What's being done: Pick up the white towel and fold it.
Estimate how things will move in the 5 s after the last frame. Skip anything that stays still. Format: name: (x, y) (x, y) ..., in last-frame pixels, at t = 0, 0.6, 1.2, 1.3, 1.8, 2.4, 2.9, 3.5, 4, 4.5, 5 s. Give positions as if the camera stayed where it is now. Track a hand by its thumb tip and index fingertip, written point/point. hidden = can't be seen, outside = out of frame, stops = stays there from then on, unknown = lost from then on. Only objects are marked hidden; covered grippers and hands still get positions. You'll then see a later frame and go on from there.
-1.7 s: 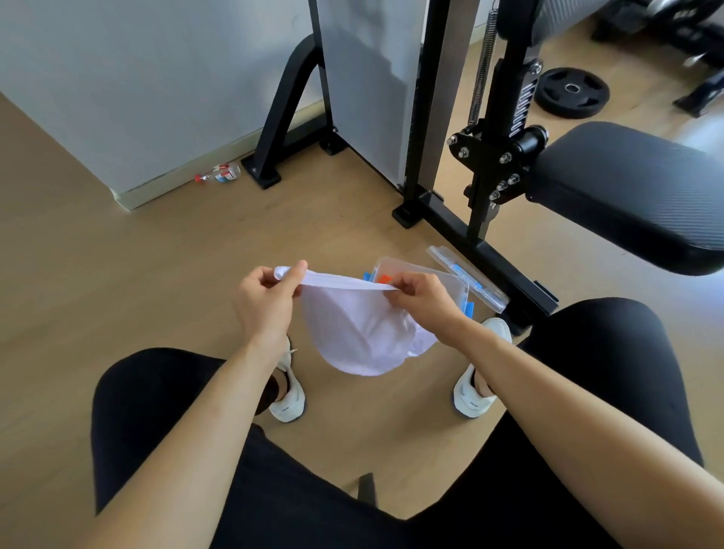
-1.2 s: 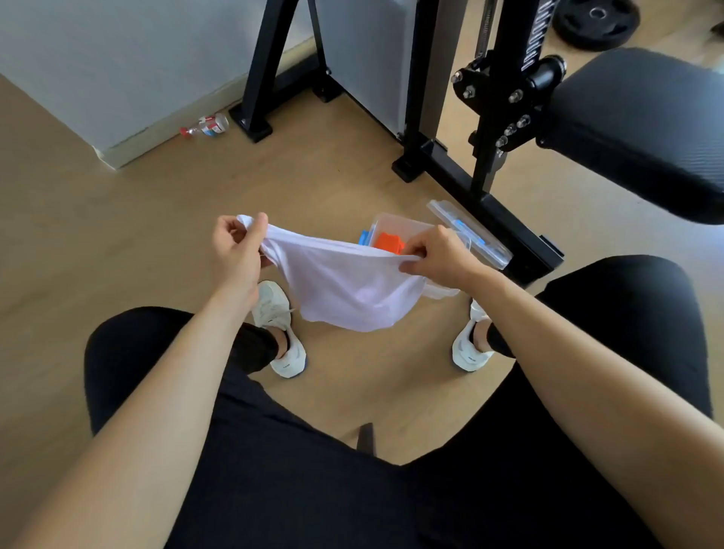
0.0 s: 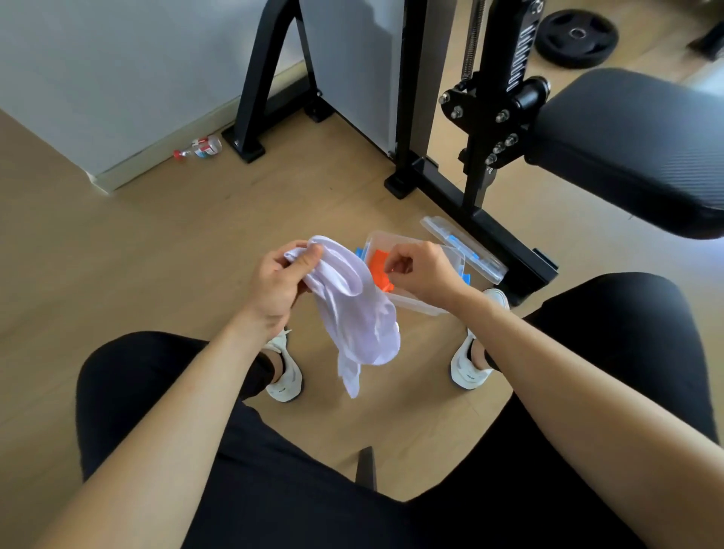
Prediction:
white cloth towel: (353, 308) (314, 280) (339, 278) (340, 279) (365, 298) (354, 286) (354, 305) (364, 311) (367, 309) (365, 331) (367, 319)
left hand: (321, 249)/(327, 256) (264, 229)/(284, 239) (253, 253)/(255, 252) (255, 259)/(254, 258) (237, 275)/(240, 295) (218, 263)/(228, 262) (233, 276)/(239, 281) (234, 282)/(235, 286) (316, 263)/(320, 264) (333, 258)/(352, 264) (357, 320)/(335, 245)
right hand: (393, 278)/(390, 277) (350, 282)/(350, 282) (430, 225)/(422, 225) (455, 211)/(445, 206) (495, 210)/(495, 208) (494, 200)/(492, 203) (479, 221)/(480, 226) (473, 232)/(480, 232) (394, 246)/(390, 241) (347, 280)/(349, 255) (379, 258)/(361, 248)

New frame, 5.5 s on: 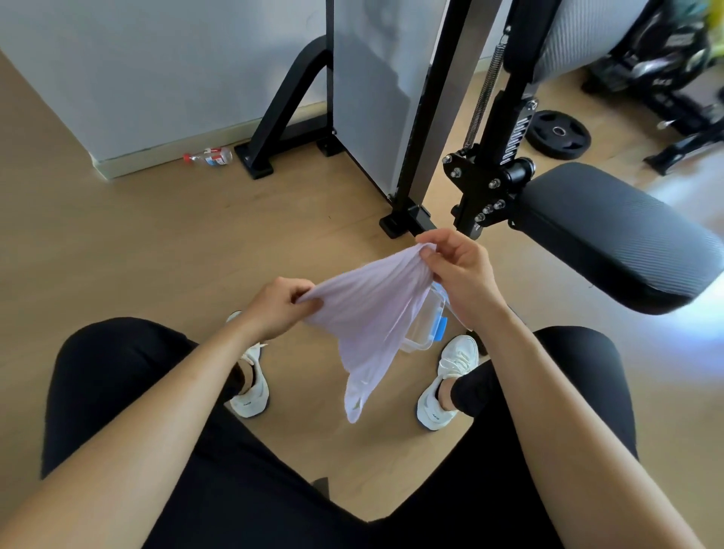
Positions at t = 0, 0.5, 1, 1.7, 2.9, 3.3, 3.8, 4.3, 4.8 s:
white cloth towel: (376, 311) (321, 257) (326, 244) (329, 294) (422, 224) (397, 252) (338, 283) (330, 299) (351, 310)
left hand: (321, 302)/(311, 311) (251, 164)/(253, 180) (219, 109)/(198, 141) (340, 122)/(325, 149) (381, 286)/(379, 291) (342, 308)/(341, 301) (299, 286)/(302, 283) (330, 279)/(342, 237) (344, 282)/(351, 246)
right hand: (425, 251)/(416, 242) (428, 205)/(418, 193) (435, 161)/(391, 161) (337, 151)/(333, 122) (543, 70)/(539, 17) (544, 117)/(530, 92) (473, 241)/(472, 229) (405, 316)/(407, 302) (397, 289)/(385, 275)

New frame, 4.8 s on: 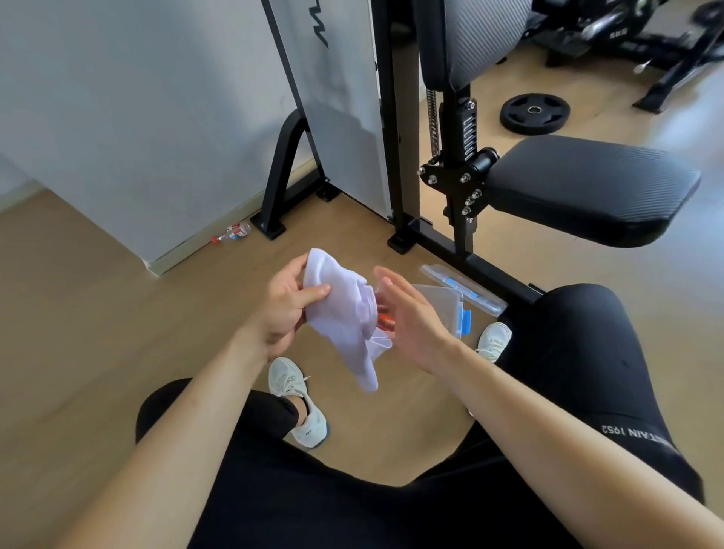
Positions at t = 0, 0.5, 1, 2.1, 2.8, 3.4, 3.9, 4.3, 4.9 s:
white cloth towel: (345, 311) (361, 341) (378, 330) (418, 281) (384, 326) (367, 320) (374, 353) (370, 357) (394, 325)
left hand: (332, 290)/(333, 262) (344, 303)/(344, 280) (359, 311)/(347, 280) (373, 346)/(361, 348) (351, 332)/(347, 326) (367, 319)/(364, 309) (351, 348)/(367, 323) (349, 321)/(352, 303) (399, 348)/(383, 302)
right hand: (378, 284)/(367, 277) (360, 314)/(358, 283) (366, 299)/(367, 290) (474, 208)/(470, 202) (430, 289)/(427, 282) (378, 355)/(363, 332) (396, 354)/(386, 306) (392, 352)/(401, 346) (404, 316)/(404, 308)

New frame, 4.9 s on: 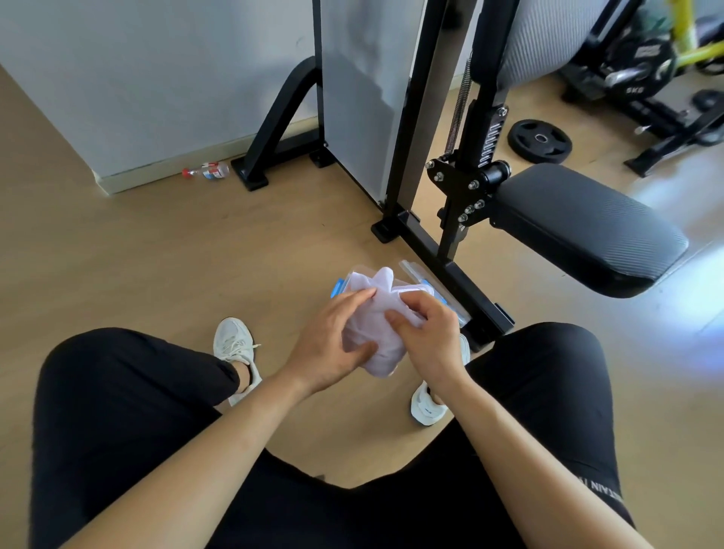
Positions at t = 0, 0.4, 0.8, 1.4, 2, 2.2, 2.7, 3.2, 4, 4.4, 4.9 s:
white cloth towel: (379, 319) (374, 319) (370, 333) (378, 359) (359, 322) (351, 330) (357, 333) (374, 333) (390, 319) (374, 351) (372, 348)
left hand: (378, 344)/(372, 292) (388, 334)/(387, 280) (383, 343)/(380, 293) (376, 336)/(369, 304) (345, 279)/(340, 300) (344, 279)/(343, 298) (359, 299)/(355, 315) (331, 277)/(339, 265) (310, 281)/(310, 290) (371, 310)/(375, 290) (349, 301)/(351, 294)
right hand: (392, 313)/(394, 304) (381, 318)/(378, 295) (380, 319)/(387, 280) (377, 319)/(375, 311) (375, 335)/(383, 276) (367, 327)/(389, 261) (364, 324)/(374, 287) (389, 307)/(389, 290) (407, 292)/(410, 280) (377, 319)/(384, 292) (383, 315)/(378, 288)

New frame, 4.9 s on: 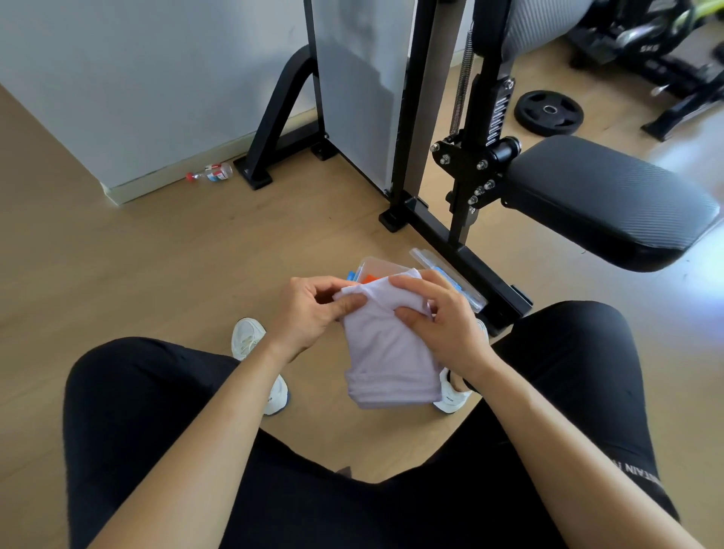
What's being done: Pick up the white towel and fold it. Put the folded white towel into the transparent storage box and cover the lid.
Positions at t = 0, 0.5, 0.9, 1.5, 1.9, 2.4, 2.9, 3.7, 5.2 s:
white cloth towel: (388, 342) (391, 346) (384, 343) (355, 312) (385, 313) (409, 317) (401, 321) (396, 257) (391, 283)
left hand: (362, 296)/(363, 288) (392, 324)/(381, 266) (372, 314)/(359, 302) (340, 273)/(326, 272) (350, 319)/(367, 293) (369, 344)/(391, 322) (402, 341)/(406, 296) (406, 287)/(390, 270) (383, 313)/(391, 296)
right hand: (397, 307)/(390, 280) (390, 319)/(387, 280) (389, 320)/(399, 264) (382, 338)/(372, 313) (401, 320)/(395, 302) (412, 311)/(413, 289) (410, 322)/(405, 299) (402, 287)/(401, 272) (392, 313)/(386, 298)

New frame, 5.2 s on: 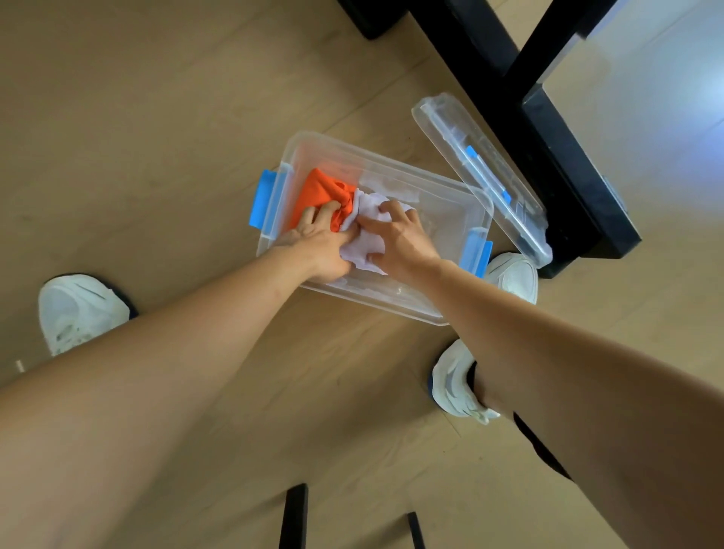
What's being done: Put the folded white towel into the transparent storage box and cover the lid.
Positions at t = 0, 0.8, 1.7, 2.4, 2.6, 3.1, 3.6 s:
white cloth towel: (368, 230) (352, 275) stops
transparent storage box with blue latches: (373, 226) (373, 226) (364, 246) (351, 261) (354, 258) (332, 253) (283, 248)
transparent lid with blue handle: (484, 179) (472, 158) (378, 231) (353, 247) (355, 245) (334, 239) (292, 233)
left hand: (349, 262)/(366, 217) (308, 292)/(278, 218) (285, 274)/(263, 234) (271, 310)/(231, 273) (273, 289)/(234, 260) (232, 277)/(228, 255) (195, 273)/(190, 253)
right hand: (368, 256)/(355, 220) (472, 183)/(483, 162) (364, 318)/(347, 288) (443, 249)/(459, 247) (442, 246)/(469, 238) (422, 253)/(447, 233) (386, 269)/(393, 227)

